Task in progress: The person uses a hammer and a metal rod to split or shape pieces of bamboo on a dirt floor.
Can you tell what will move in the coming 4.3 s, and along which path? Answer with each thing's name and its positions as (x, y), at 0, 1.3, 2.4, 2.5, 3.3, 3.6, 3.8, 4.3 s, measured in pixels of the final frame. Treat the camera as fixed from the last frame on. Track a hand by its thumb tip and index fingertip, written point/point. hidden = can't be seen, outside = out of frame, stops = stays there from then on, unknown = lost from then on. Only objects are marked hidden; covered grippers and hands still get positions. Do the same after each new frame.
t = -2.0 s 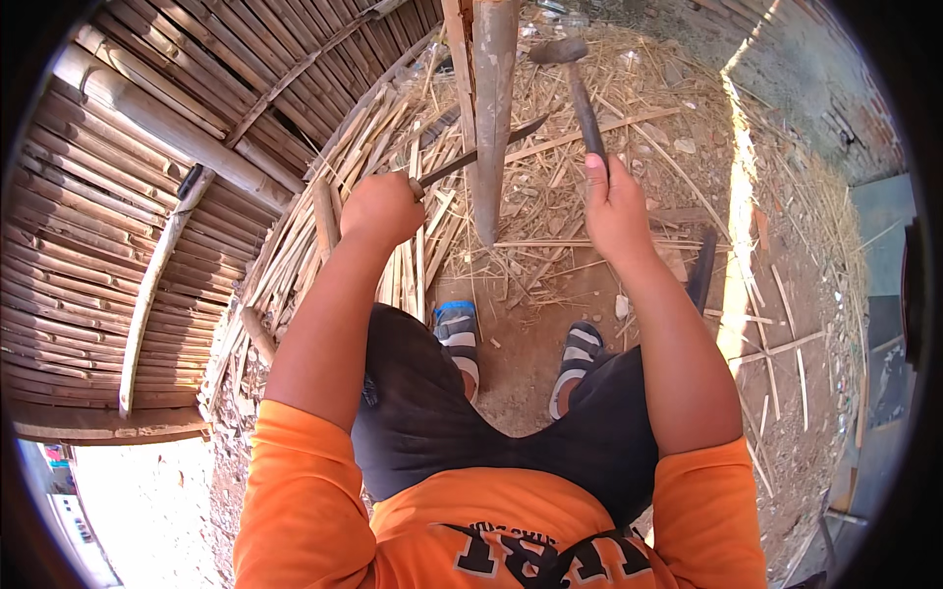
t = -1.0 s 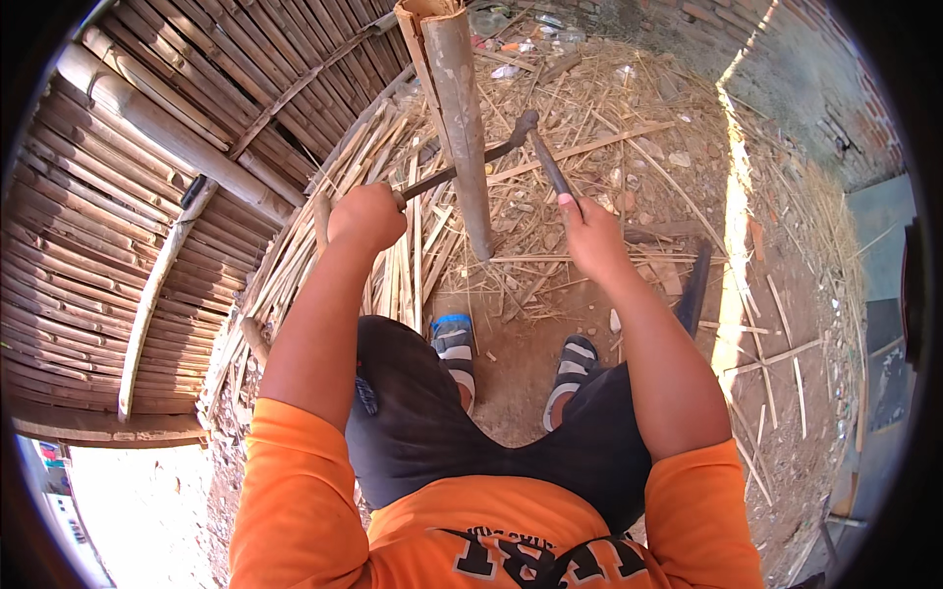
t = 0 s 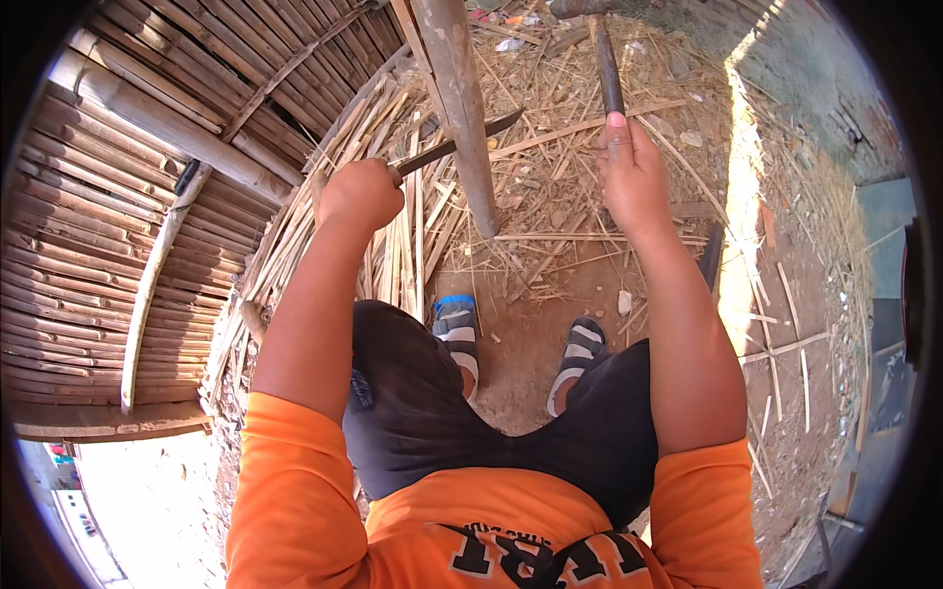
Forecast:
hammer with dark handle: (607, 59) (604, 83) (576, 85) (591, 75) (567, 100) (550, 142) (586, 74) (602, 74)
long metal knife: (443, 149) (457, 146) (456, 153) (455, 152) (464, 155) (462, 154) stops
partly split bamboo pole: (460, 97) (476, 94) (474, 98) (474, 99) (484, 103) (482, 102) (477, 110) (474, 102)
left hand: (391, 188)/(385, 188) (405, 187)/(398, 182) (403, 191)/(398, 190) (403, 192)/(398, 190) (415, 197)/(410, 192) (412, 191)/(406, 189) (408, 192)/(403, 193) (402, 195)/(395, 193)
right hand: (610, 116)/(596, 150) (591, 145)/(593, 170) (589, 138)/(588, 165) (597, 130)/(592, 156) (585, 146)/(585, 169) (572, 168)/(582, 193) (592, 130)/(590, 161) (591, 135)/(588, 164)

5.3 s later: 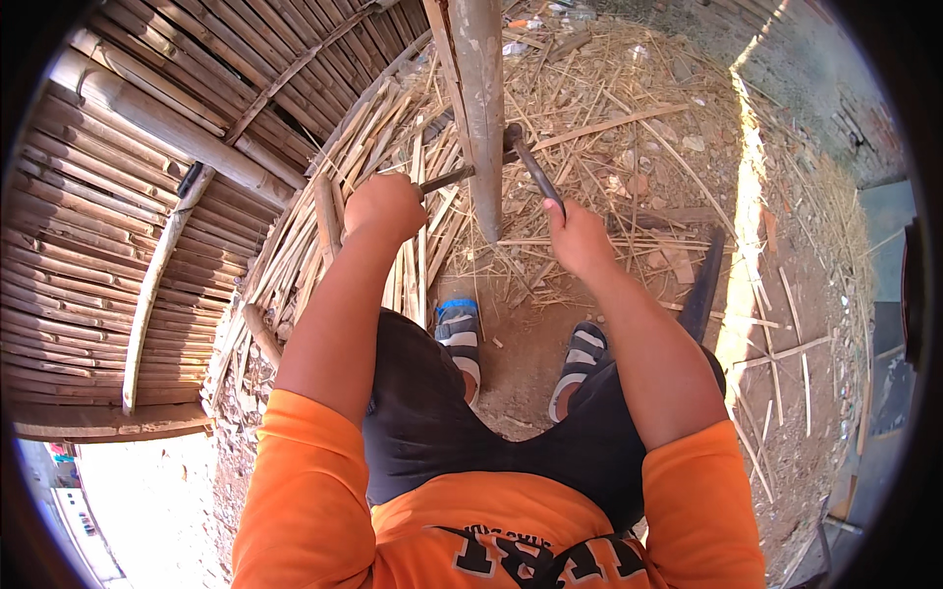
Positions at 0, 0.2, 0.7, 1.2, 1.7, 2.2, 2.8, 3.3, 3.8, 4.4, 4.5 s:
hammer with dark handle: (532, 165) (551, 99) (594, 81) (563, 114) (540, 155) (543, 167) (547, 111) (579, 96) (563, 121) (536, 159) (566, 102)
long metal knife: (463, 174) (449, 169) (449, 163) (450, 163) (459, 163) (462, 166) (443, 169) (448, 173) (450, 164) (445, 169) (434, 171)
partly split bamboo pole: (479, 99) (463, 104) (459, 95) (460, 95) (469, 91) (469, 91) (446, 102) (458, 108) (459, 112) (446, 106) (438, 116)
left hand: (407, 199)/(399, 197) (399, 203)/(391, 201) (395, 197)/(389, 198) (401, 195)/(392, 197) (401, 195)/(396, 195) (405, 192)/(399, 192) (389, 199)/(384, 198) (392, 198)/(387, 199) (392, 193)/(386, 193) (390, 195)/(384, 193) (381, 199)/(375, 198)
right hand: (550, 193)/(564, 214) (562, 156)/(569, 182) (577, 144)/(573, 164) (558, 169)/(561, 190) (566, 179)/(568, 199) (554, 192)/(563, 212) (558, 154)/(561, 177) (571, 146)/(564, 170) (553, 175)/(556, 198) (551, 186)/(557, 209) (555, 156)/(553, 181)

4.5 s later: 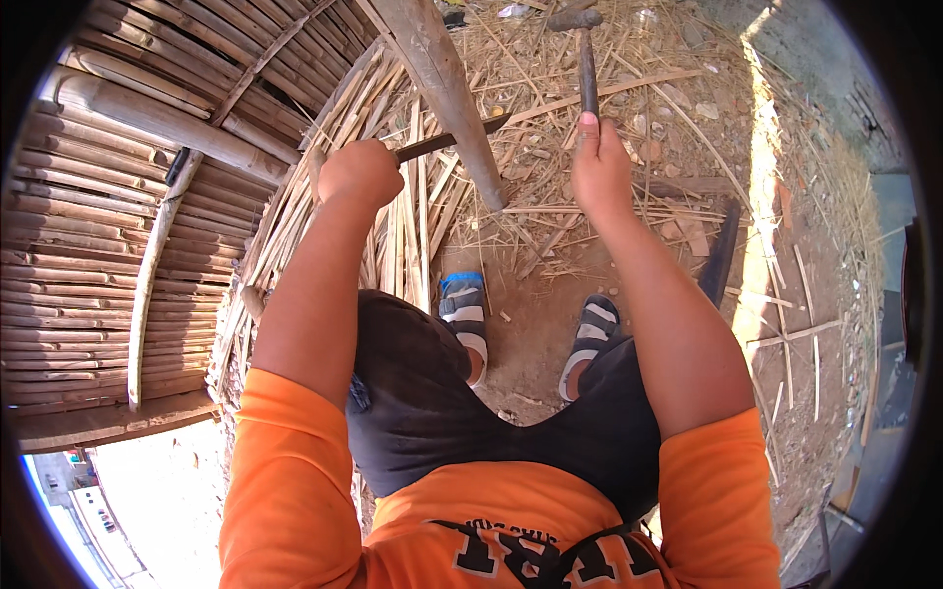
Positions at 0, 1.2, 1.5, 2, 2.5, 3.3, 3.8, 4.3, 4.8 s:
hammer with dark handle: (586, 68) (597, 62) (548, 133) (563, 85) (561, 60) (578, 114) (588, 75) (599, 65) (616, 89)
long metal knife: (442, 140) (450, 144) (454, 143) (453, 143) (458, 141) (464, 145) (472, 146) stops
partly split bamboo pole: (445, 81) (455, 87) (457, 79) (459, 83) (462, 78) (471, 74) (487, 84) (483, 88) (488, 94)
left hand: (384, 172)/(378, 170) (388, 175)/(383, 174) (393, 176)/(387, 174) (396, 177)/(390, 174) (396, 168)/(393, 170) (409, 178)/(401, 177) (415, 181)/(406, 181) (415, 189)/(408, 187) (419, 191)/(414, 191)
right hand: (575, 125)/(573, 152) (583, 116)/(584, 145) (564, 164)/(574, 187) (574, 128)/(578, 153) (570, 109)/(573, 137) (591, 150)/(596, 176) (591, 124)/(594, 152) (588, 127)/(587, 151) (592, 144)/(596, 165)

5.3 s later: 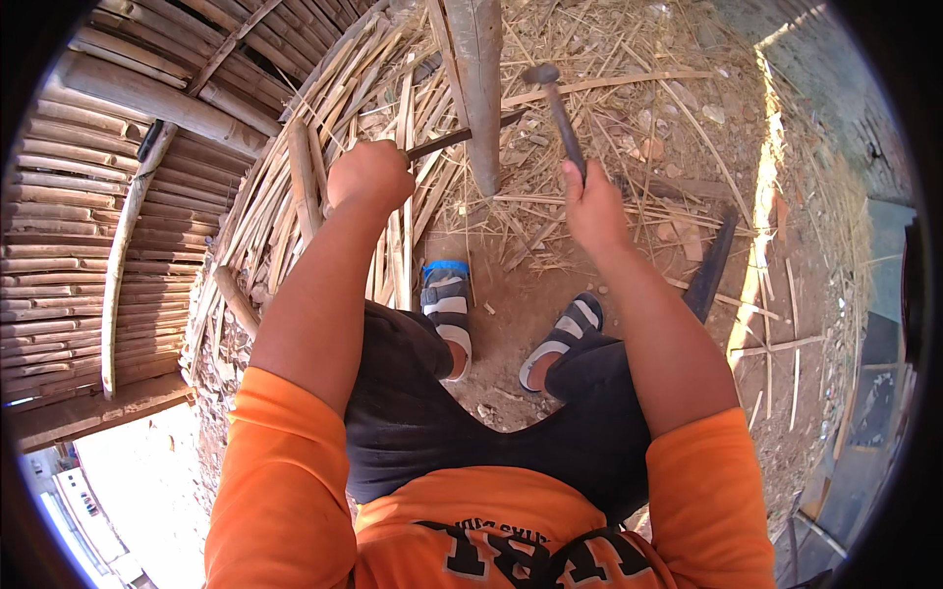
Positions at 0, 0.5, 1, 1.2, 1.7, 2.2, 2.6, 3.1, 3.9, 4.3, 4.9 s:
hammer with dark handle: (561, 121) (555, 136) (549, 137) (608, 54) (603, 64) (601, 82) (611, 57) (595, 81) (609, 53) (597, 53) (600, 76)
partly split bamboo pole: (476, 75) (501, 70) (486, 69) (481, 72) (479, 71) (475, 74) (477, 77) (474, 79) (468, 80) stops
right hand: (568, 161)/(579, 188) (573, 160)/(582, 181) (563, 168)/(576, 191) (594, 110)/(595, 137) (578, 129)/(581, 155) (578, 141)/(581, 166) (588, 117)/(588, 142) (568, 140)/(572, 163) (590, 110)/(585, 136) (588, 105)/(582, 127) (570, 133)/(574, 156)

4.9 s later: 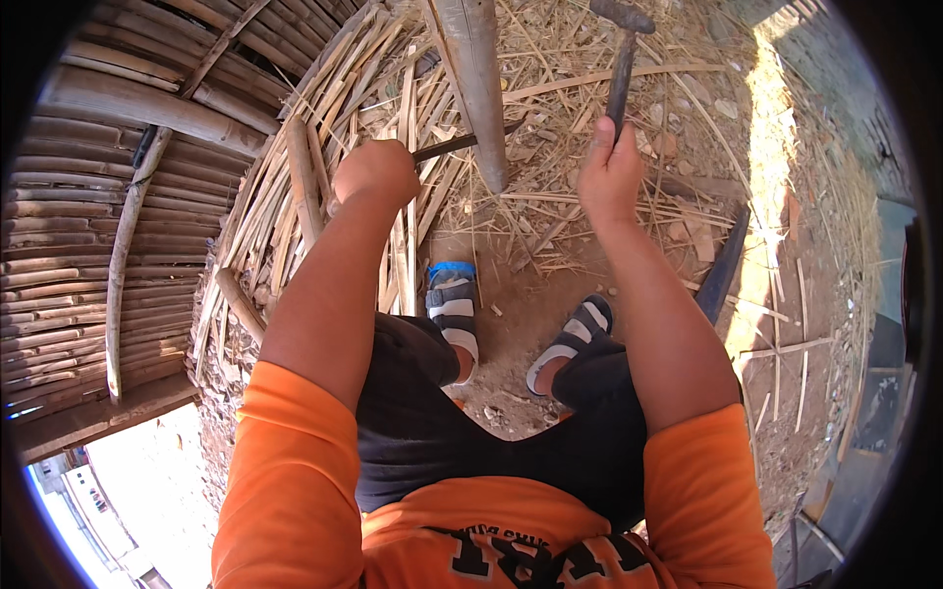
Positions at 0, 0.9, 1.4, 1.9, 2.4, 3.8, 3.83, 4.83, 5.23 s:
hammer with dark handle: (620, 72) (601, 80) (581, 111) (536, 152) (556, 157) (497, 169) (502, 157) (490, 191) (508, 136)
partly split bamboo pole: (476, 75) (473, 75) (473, 71) (470, 63) (459, 60) (490, 30) (495, 36) (494, 47) (494, 46)
right hand: (588, 132)/(591, 156) (576, 144)/(573, 165) (580, 155)/(579, 172) (550, 175)/(559, 199) (561, 183)/(569, 200) (511, 213)/(525, 233) (512, 207)/(525, 227) (507, 228)/(527, 244) (551, 186)/(570, 216)

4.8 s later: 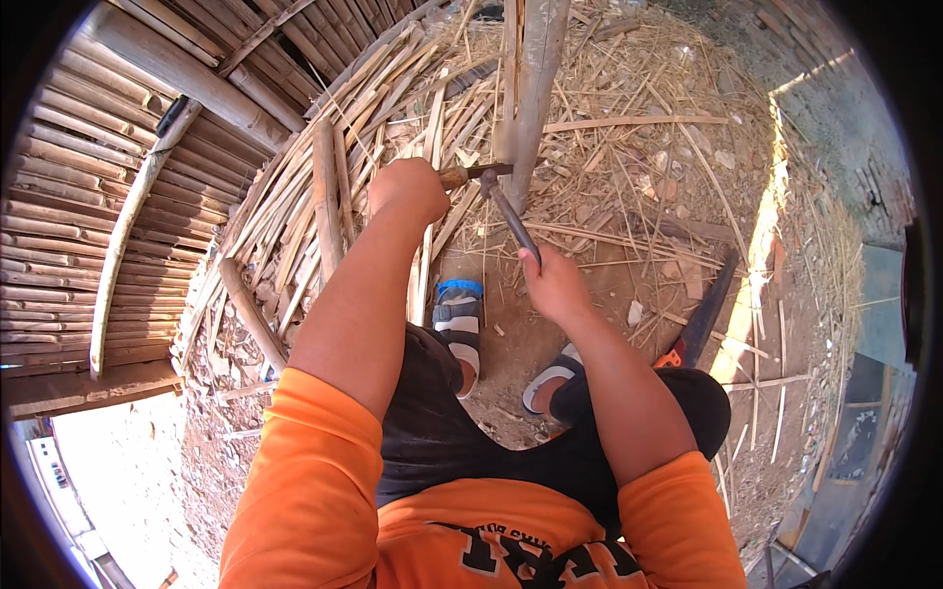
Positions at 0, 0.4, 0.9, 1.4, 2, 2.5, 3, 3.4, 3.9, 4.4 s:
hammer with dark handle: (508, 215) (538, 167) (559, 136) (537, 166) (505, 190) (534, 155) (547, 149) (542, 149) (543, 166) (517, 196)
partly split bamboo pole: (529, 84) (529, 83) (524, 98) (532, 86) (565, 90) (528, 86) (525, 102) (524, 103) (535, 95) (544, 87)
left hand: (432, 197)/(420, 189) (428, 197)/(417, 190) (431, 200)/(418, 194) (432, 204)/(420, 199) (445, 208)/(436, 199) (431, 206)/(420, 202) (439, 206)/(424, 208) (443, 214)/(426, 210) (457, 209)/(436, 205) (457, 206)/(447, 202)
right hand: (523, 250)/(537, 266) (574, 215)/(583, 243) (551, 200)/(544, 220) (537, 216)/(539, 232) (516, 233)/(523, 248) (536, 210)/(537, 226) (540, 208)/(539, 225) (541, 205)/(545, 219) (542, 214)/(546, 229) (535, 228)/(543, 245)

